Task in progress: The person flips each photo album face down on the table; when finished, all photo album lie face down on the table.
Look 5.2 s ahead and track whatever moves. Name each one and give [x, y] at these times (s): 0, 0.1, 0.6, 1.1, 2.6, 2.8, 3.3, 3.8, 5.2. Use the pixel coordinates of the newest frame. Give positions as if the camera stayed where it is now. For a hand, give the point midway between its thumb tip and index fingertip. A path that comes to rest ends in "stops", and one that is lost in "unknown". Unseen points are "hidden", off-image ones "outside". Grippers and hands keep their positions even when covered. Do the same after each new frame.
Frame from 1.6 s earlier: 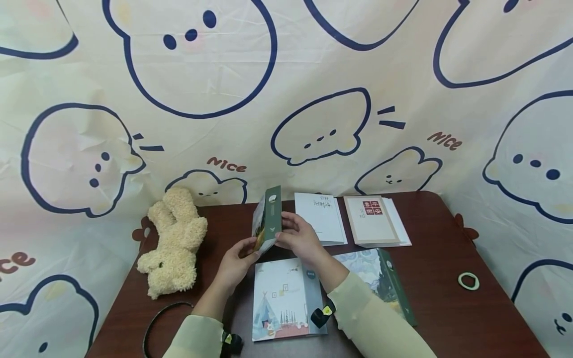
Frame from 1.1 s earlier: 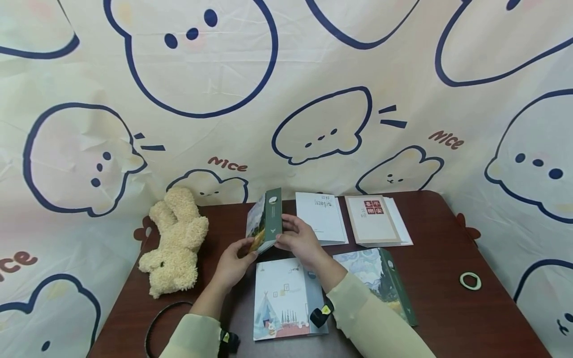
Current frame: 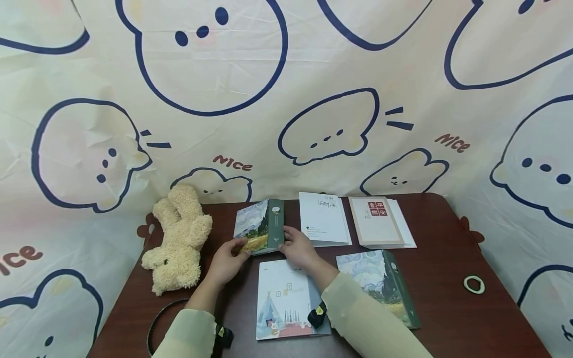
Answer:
left hand: [243, 246] [242, 245] [239, 246] [240, 246] [268, 240] [274, 239] [283, 238] [292, 238] [300, 238]
right hand: [275, 236] [274, 236] [273, 238] [275, 240] [290, 236] [296, 235] [311, 232] [324, 230] [329, 229]

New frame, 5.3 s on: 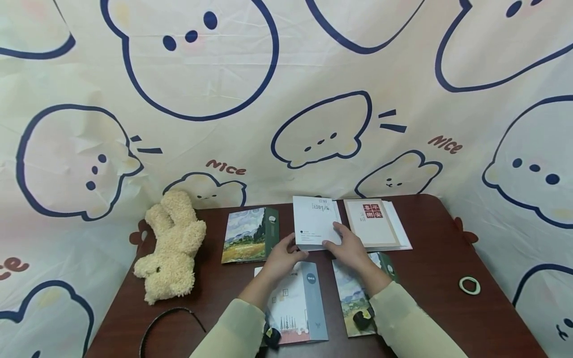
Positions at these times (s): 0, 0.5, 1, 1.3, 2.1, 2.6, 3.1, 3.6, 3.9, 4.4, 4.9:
white photo album: [317, 222] [312, 223] [306, 223] [303, 222] [298, 220] [292, 219] [287, 219] [285, 219] [286, 219] [288, 219] [295, 219]
left hand: [295, 242] [291, 243] [283, 241] [280, 239] [278, 230] [276, 228] [275, 228] [276, 228] [276, 227] [280, 228] [287, 230]
right hand: [325, 232] [320, 232] [315, 232] [312, 233] [306, 232] [299, 234] [293, 236] [290, 234] [290, 230] [293, 222] [298, 221]

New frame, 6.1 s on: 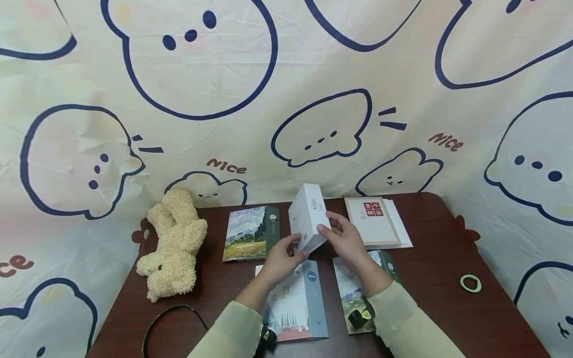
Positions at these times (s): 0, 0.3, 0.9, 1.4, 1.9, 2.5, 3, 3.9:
left hand: [298, 243] [299, 243] [299, 245] [298, 244] [298, 243] [300, 241] [312, 237] [340, 237]
right hand: [317, 219] [321, 222] [326, 227] [327, 232] [325, 235] [326, 232] [340, 228] [371, 227]

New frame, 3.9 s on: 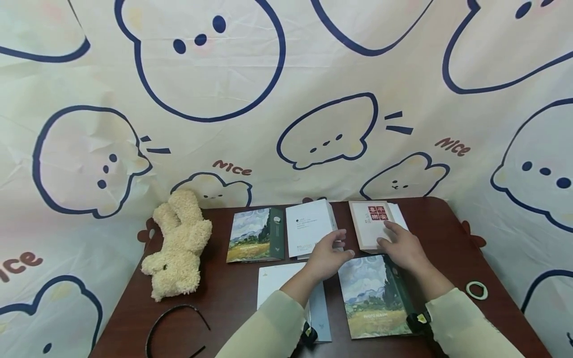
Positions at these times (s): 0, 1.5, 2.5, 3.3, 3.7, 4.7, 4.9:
beige photo album with red characters: [379, 226] [374, 225] [370, 225] [364, 223] [360, 221] [351, 218] [351, 218]
left hand: [345, 240] [355, 239] [352, 238] [352, 232] [351, 229] [347, 222] [348, 221]
right hand: [376, 231] [383, 232] [378, 233] [370, 232] [365, 230] [353, 229] unknown

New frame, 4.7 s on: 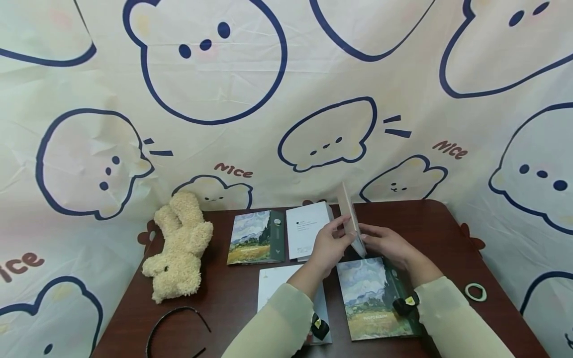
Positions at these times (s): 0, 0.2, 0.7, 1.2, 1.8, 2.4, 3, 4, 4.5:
beige photo album with red characters: [351, 220] [351, 220] [352, 218] [357, 216] [364, 217] [368, 220] [373, 223] [369, 227] [368, 228]
left hand: [347, 223] [348, 222] [348, 221] [354, 223] [360, 240] [361, 249] stops

